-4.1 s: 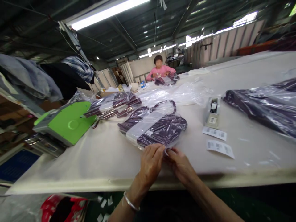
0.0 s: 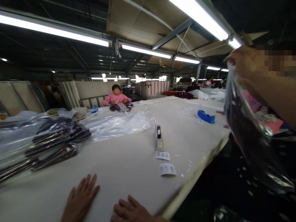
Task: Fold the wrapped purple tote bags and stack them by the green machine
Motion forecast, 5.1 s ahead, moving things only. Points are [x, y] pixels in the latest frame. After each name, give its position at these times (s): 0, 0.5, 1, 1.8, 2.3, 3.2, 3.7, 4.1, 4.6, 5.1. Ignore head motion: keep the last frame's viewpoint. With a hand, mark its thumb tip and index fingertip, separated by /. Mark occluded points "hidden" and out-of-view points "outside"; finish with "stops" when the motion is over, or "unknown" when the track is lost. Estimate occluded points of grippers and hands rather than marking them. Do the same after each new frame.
white barcode label strip: [168, 169] [168, 169] [165, 166] [160, 157] [160, 156] [160, 153] [158, 153] [162, 156] hidden hidden
left hand: [89, 197]/[97, 183] [92, 198]/[95, 183] [93, 197]/[94, 182] [95, 193]/[95, 181] [164, 172]/[161, 161] [168, 168]/[163, 158] [168, 165]/[162, 155] [161, 164]/[158, 154] [111, 147]/[114, 148] [117, 145]/[119, 145]
right hand: outside/[113, 220] [173, 180]/[168, 167] [167, 166]/[166, 166] [163, 158]/[162, 158] [165, 157]/[162, 156] [159, 143]/[166, 140] [160, 146]/[167, 142] [160, 146]/[165, 139] [130, 109]/[130, 110] [129, 127]/[126, 128]

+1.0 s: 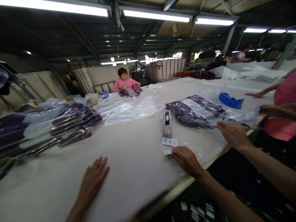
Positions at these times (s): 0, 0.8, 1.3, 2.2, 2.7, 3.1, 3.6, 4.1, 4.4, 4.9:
white barcode label strip: [170, 152] [167, 143] [167, 142] [166, 139] [164, 139] [169, 143] hidden hidden hidden hidden
left hand: [104, 170]/[105, 159] [106, 167]/[106, 158] [170, 156]/[167, 146] [174, 154]/[169, 144] [174, 152]/[168, 141] [167, 150]/[164, 140] [118, 131]/[120, 131] [123, 129]/[126, 130] stops
right hand: [173, 153]/[171, 153] [170, 144]/[169, 144] [171, 143]/[168, 142] [166, 130]/[174, 126] [167, 132]/[175, 129] [166, 133]/[172, 126] [134, 94]/[135, 95] [136, 112]/[133, 113] stops

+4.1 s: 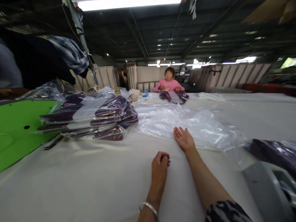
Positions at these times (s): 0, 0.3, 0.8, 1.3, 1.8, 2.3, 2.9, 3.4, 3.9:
wrapped purple tote bag: [174, 97] [174, 97] [174, 97] [174, 97] [174, 97] [166, 116] [165, 115] [179, 163] [177, 186]
left hand: [168, 157]/[170, 158] [168, 157]/[170, 159] [169, 157]/[170, 158] [169, 157]/[170, 159] [169, 157]/[170, 160] [168, 159]/[171, 158] [169, 158]/[171, 158] [109, 157]/[123, 151] [83, 211]/[84, 203]
right hand: [186, 130]/[181, 130] [188, 130]/[184, 128] [188, 130]/[184, 128] [187, 130]/[183, 128] [183, 124]/[175, 124] [177, 115]/[171, 116] [171, 113]/[173, 112] outside/[148, 207] outside

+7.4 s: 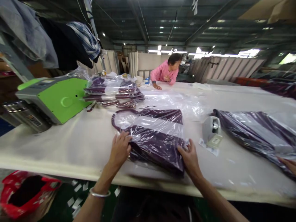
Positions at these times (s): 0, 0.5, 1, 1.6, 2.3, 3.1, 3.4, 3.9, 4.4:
wrapped purple tote bag: [156, 136] [132, 143] [132, 143] [132, 143] [131, 143] [131, 143] [131, 143] [142, 143] [153, 134]
small barcode sticker: [187, 142] [157, 162] [146, 160] [149, 156] [153, 137] [153, 138] [155, 135] [157, 130] [161, 124]
left hand: [127, 143]/[131, 137] [137, 165]/[137, 154] [142, 163]/[143, 166] [144, 163]/[143, 145] [133, 156]/[131, 141] [132, 164]/[132, 151] [110, 162]/[109, 151] [113, 170]/[112, 162] [122, 137]/[121, 135]
right hand: [177, 144]/[188, 140] [162, 173]/[165, 150] [156, 167]/[157, 154] [155, 155]/[155, 154] [154, 134]/[157, 134] [154, 136]/[155, 135] [150, 141]/[151, 132] [163, 141]/[160, 135] [136, 156]/[135, 157]

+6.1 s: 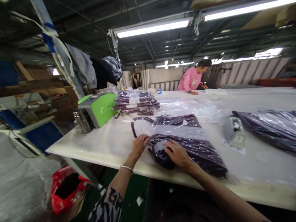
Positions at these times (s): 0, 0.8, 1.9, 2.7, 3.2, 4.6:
left hand: [148, 138]/[149, 139] [146, 139]/[148, 137] [151, 145]/[150, 140] [154, 147]/[154, 146] [158, 152]/[157, 148] [149, 144]/[148, 137]
right hand: [166, 149]/[163, 146] [152, 135]/[151, 137] [158, 138]/[156, 139] [162, 138]/[161, 139] [159, 143]/[158, 141] [159, 145]/[154, 138]

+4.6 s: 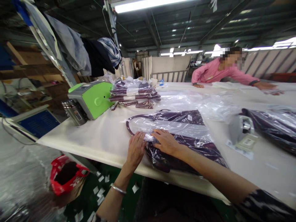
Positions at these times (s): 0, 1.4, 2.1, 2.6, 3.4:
left hand: [145, 141]/[144, 133] [134, 111]/[135, 114] [133, 131]/[130, 127] [147, 142]/[152, 137] [154, 143]/[154, 144]
right hand: [156, 143]/[151, 135] [141, 131]/[142, 130] [162, 135]/[160, 136] [161, 143]/[160, 140] [157, 146]/[157, 146]

